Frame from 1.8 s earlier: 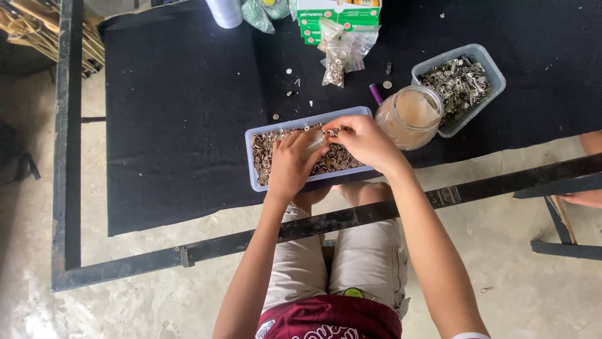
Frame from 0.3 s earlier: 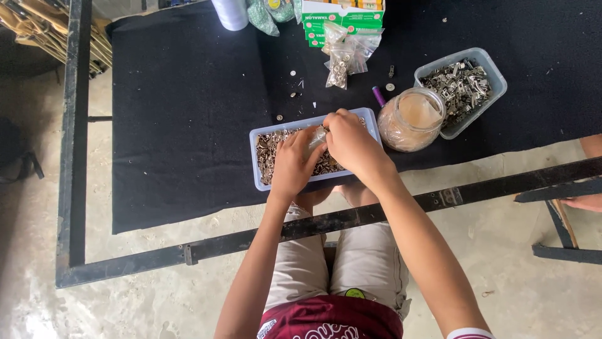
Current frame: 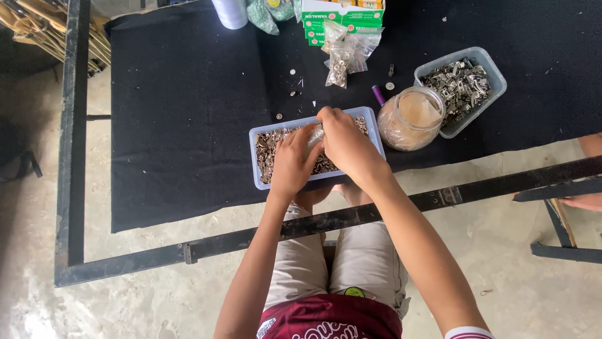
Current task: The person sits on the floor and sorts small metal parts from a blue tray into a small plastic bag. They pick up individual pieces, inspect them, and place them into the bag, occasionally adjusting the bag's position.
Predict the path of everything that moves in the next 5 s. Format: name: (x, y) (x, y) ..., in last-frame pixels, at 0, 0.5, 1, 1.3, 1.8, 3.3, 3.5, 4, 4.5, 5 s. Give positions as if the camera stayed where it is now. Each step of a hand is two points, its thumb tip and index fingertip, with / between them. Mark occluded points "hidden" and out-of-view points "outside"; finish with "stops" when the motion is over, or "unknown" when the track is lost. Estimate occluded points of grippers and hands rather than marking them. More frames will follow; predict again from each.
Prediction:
small clear plastic zip bag: (315, 136) (314, 136) (313, 135) (313, 133) (289, 129) (309, 140) (310, 143) (312, 143) (287, 137) (295, 122)
left hand: (326, 143)/(316, 125) (324, 143)/(317, 124) (326, 143)/(315, 124) (324, 141)/(313, 123) (306, 132)/(288, 118) (315, 147)/(309, 133) (315, 150)/(309, 137) (315, 148)/(310, 136) (294, 132)/(298, 134) (295, 135)/(288, 104)
right hand: (330, 136)/(323, 121) (330, 138)/(320, 121) (335, 130)/(318, 110) (332, 126)/(319, 100) (335, 138)/(330, 124) (327, 125)/(321, 122) (322, 137)/(315, 133) (323, 137)/(311, 130) (321, 136)/(323, 128) (313, 147)/(323, 128)

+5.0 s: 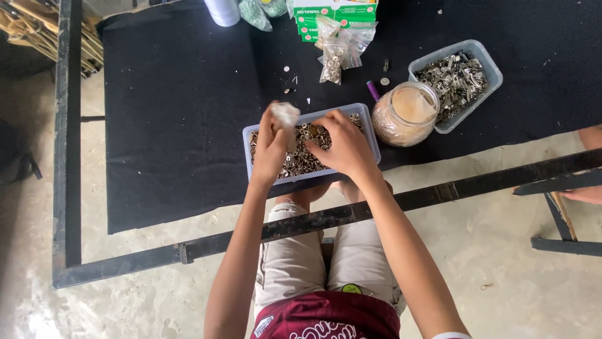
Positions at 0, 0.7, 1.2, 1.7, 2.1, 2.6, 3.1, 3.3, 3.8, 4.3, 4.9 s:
left hand: (287, 135)/(279, 103) (296, 154)/(271, 148) (305, 165)/(288, 141) (284, 143)/(286, 136) (300, 162)/(289, 131) (292, 154)/(288, 136) (280, 147)/(282, 141) (276, 143)/(279, 137) (278, 141)/(273, 128) (286, 148)/(282, 136) (296, 157)/(304, 156)
right hand: (305, 146)/(315, 126) (323, 139)/(326, 125) (301, 157)/(318, 127) (311, 140)/(313, 130) (305, 145)/(307, 128) (305, 164)/(306, 160) (309, 159)/(311, 158) (321, 139)/(324, 135) (320, 150)/(308, 157) (311, 156)/(309, 154) (310, 158)/(310, 154)

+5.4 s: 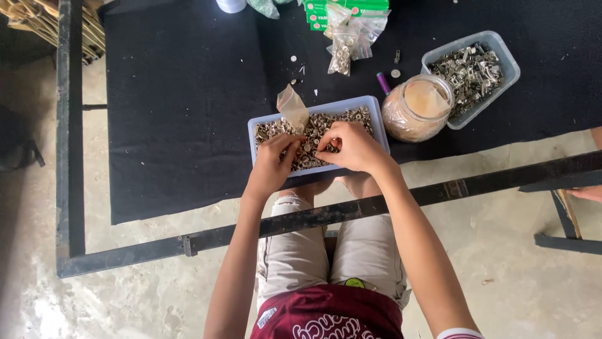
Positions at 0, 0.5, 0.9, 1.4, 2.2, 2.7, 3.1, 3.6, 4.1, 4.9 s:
left hand: (298, 142)/(308, 138) (306, 154)/(308, 141) (309, 152)/(313, 143) (302, 145)/(306, 144) (309, 143)/(309, 143) (307, 134)/(310, 131) (313, 137)/(315, 137) (345, 125)/(343, 120) (330, 149)/(339, 91) (305, 155)/(300, 142)
right hand: (318, 155)/(318, 150) (322, 141)/(319, 135) (322, 144)/(314, 136) (322, 144)/(315, 136) (320, 146)/(311, 126) (323, 136)/(313, 132) (324, 136)/(314, 133) (342, 109)/(328, 131) (338, 97)/(326, 126) (337, 123)/(324, 105)

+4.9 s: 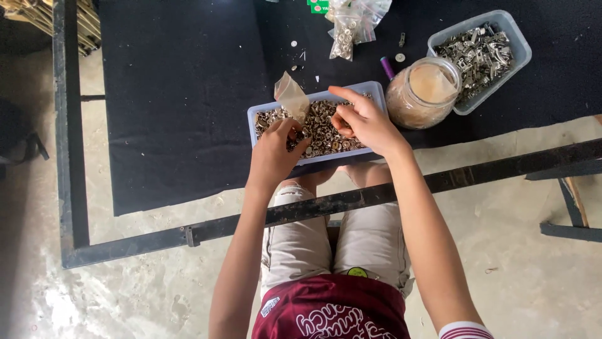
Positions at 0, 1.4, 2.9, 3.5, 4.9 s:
left hand: (307, 143)/(301, 130) (308, 136)/(314, 129) (324, 143)/(321, 135) (316, 129)/(315, 126) (320, 136)/(320, 125)
right hand: (339, 110)/(326, 91) (348, 139)/(345, 136) (345, 101)/(345, 98) (330, 116)/(323, 111) (306, 126)/(316, 131)

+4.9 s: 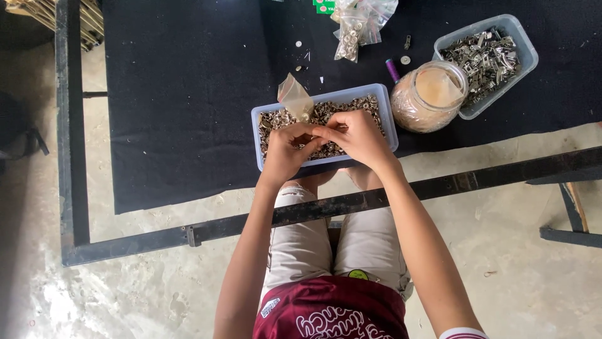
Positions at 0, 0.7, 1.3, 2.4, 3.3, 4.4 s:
left hand: (324, 140)/(325, 129) (319, 136)/(316, 126) (319, 136)/(318, 124) (322, 134)/(319, 128) (325, 132)/(318, 118) (331, 139)/(330, 127)
right hand: (311, 129)/(320, 134) (315, 131)/(317, 137) (319, 131)/(316, 135) (329, 120)/(337, 132) (333, 124)/(324, 127) (339, 122)/(341, 113)

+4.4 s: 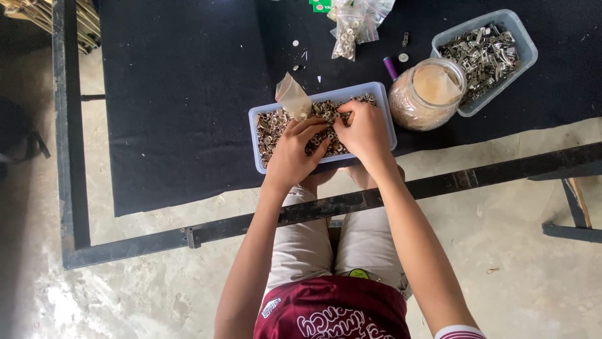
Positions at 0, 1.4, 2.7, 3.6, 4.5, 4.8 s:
left hand: (329, 138)/(327, 126) (294, 140)/(291, 130) (322, 118)/(326, 110) (321, 123)/(320, 117) (287, 126)/(293, 110) (281, 126)/(269, 104)
right hand: (337, 121)/(339, 112) (325, 132)/(323, 125) (327, 116)/(325, 114) (325, 120)/(321, 116) (343, 105)/(336, 112) (347, 117)/(328, 110)

